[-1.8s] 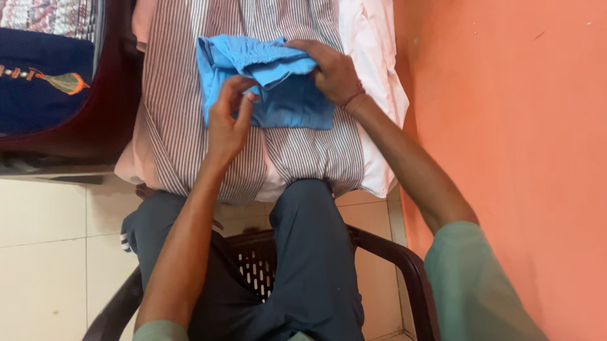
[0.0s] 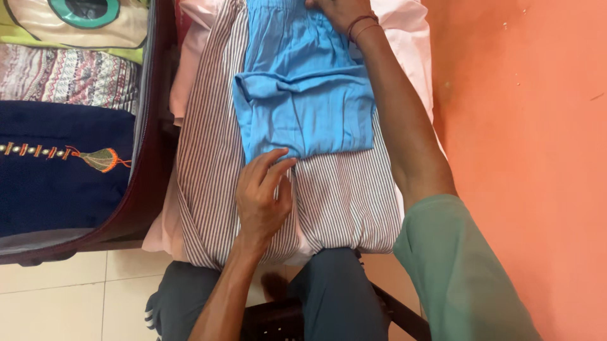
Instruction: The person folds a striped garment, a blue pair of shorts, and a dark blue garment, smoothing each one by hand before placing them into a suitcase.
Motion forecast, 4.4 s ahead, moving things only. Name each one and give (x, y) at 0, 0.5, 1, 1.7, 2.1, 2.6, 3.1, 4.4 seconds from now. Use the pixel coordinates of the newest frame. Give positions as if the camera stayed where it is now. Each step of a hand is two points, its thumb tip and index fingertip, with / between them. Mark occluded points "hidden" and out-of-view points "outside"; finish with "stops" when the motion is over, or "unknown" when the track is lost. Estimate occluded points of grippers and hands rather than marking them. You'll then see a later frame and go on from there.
light blue pants: (303, 83) (302, 84) (304, 86) (300, 91) (314, 105) (323, 156) (325, 157) (316, 151)
left hand: (281, 175)/(290, 160) (280, 174)/(288, 158) (279, 174)/(283, 159) (276, 175)/(278, 160) (273, 179)/(259, 155) (282, 238)/(293, 218) (272, 242)/(283, 228) (258, 211)/(261, 204)

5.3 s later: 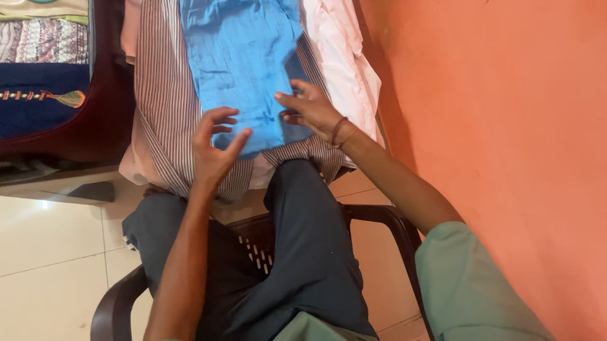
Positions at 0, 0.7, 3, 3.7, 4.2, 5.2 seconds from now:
light blue pants: (245, 66) (246, 66) (217, 64) (221, 65) (220, 61) (236, 63)
left hand: (250, 131)/(236, 111) (261, 118)/(260, 107) (148, 91)/(134, 90) (294, 160)/(306, 128) (305, 136)/(308, 125) (300, 161)/(314, 132)
right hand: (279, 97)/(279, 91) (264, 76)/(262, 79) outside outside outside outside

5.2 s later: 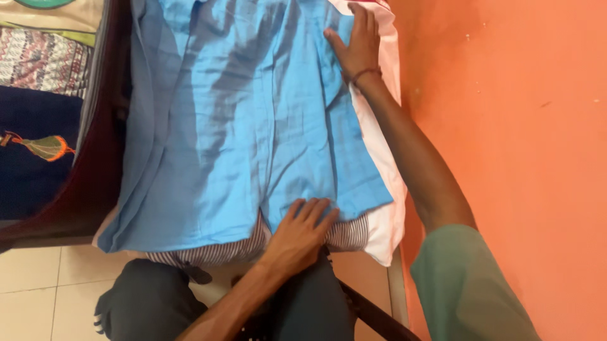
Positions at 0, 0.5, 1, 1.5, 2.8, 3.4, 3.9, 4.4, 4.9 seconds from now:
light blue pants: (254, 116) (259, 122) (261, 118) (257, 118) (250, 114) (249, 113) (247, 143) (249, 168) (240, 226)
left hand: (313, 237)/(333, 208) (310, 230)/(326, 215) (313, 234)/(329, 222) (316, 236)/(332, 226) (316, 233)/(323, 225) (315, 239)/(317, 230) (188, 181)/(144, 164) (180, 239)/(134, 218) outside
right hand: (327, 33)/(353, 5) (342, 130)/(357, 123) (364, 132)/(378, 130) (353, 93)/(364, 86) outside (248, 7)/(256, 13) (240, 173)/(238, 168) (237, 248)/(232, 235) outside/(219, 301)

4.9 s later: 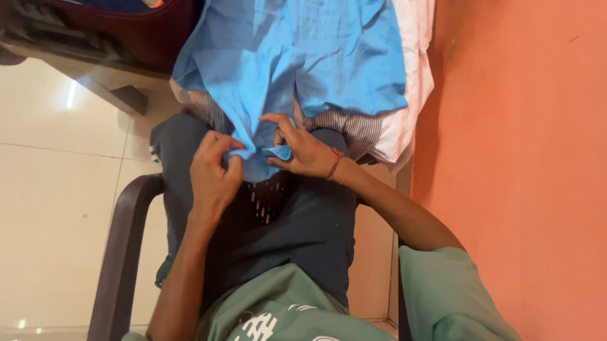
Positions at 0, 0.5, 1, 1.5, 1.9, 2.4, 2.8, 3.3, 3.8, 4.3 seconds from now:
left hand: (232, 154)/(241, 147) (232, 174)/(239, 174) (230, 162)/(220, 145) (223, 113)/(207, 102) (192, 84)/(178, 74) (144, 84)/(139, 78) (180, 79)/(176, 75) (206, 83)/(201, 75) (180, 87)/(168, 70) (215, 116)/(181, 65)
right hand: (268, 163)/(261, 118) (264, 194)/(252, 180) (242, 196)/(234, 197) (261, 194)/(243, 184) (256, 191)/(228, 178) (263, 160)/(251, 161) (255, 134)/(255, 126) (234, 161)/(239, 157) (255, 147)/(267, 151) (247, 134)/(262, 130)

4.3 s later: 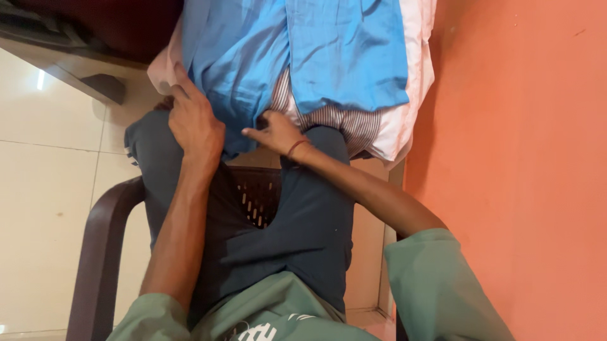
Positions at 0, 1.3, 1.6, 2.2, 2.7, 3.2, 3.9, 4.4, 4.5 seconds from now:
light blue pants: (287, 47) (287, 46) (287, 43) (299, 7) (297, 1) outside (330, 17) (311, 48) (306, 51)
left hand: (209, 115)/(172, 61) (153, 67)/(158, 64) (178, 78)/(166, 63) (309, 33)/(304, 17) (305, 25)/(308, 8) (312, 25)/outside (342, 115)/(358, 88) (344, 172)/(358, 167) (341, 177)/(352, 173)
right hand: (242, 133)/(257, 129) (277, 123)/(276, 133) (275, 139)/(283, 131) outside outside outside (477, 91)/(458, 83) (416, 161)/(411, 150) (395, 167)/(386, 155)

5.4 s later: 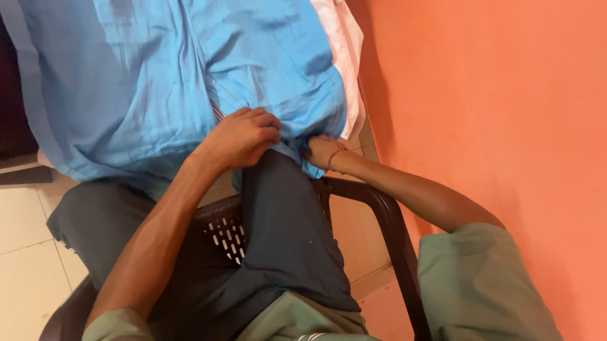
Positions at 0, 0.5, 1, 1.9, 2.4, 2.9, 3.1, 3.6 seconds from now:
light blue pants: (197, 76) (192, 75) (188, 75) (190, 77) (185, 69) (192, 60) (191, 57) (187, 55)
left hand: (269, 148)/(274, 143) (256, 130)/(285, 102) (244, 135)/(272, 93) (241, 143)/(252, 134) (239, 125)/(239, 124) (240, 127)/(248, 117) (239, 124)/(246, 117) (229, 129)/(233, 131)
right hand: (299, 150)/(310, 148) (300, 165)/(309, 155) (280, 164)/(275, 160) (290, 172)/(285, 167) (315, 145)/(316, 144) (328, 111)/(341, 107) (328, 110)/(338, 108) (325, 108)/(335, 111)

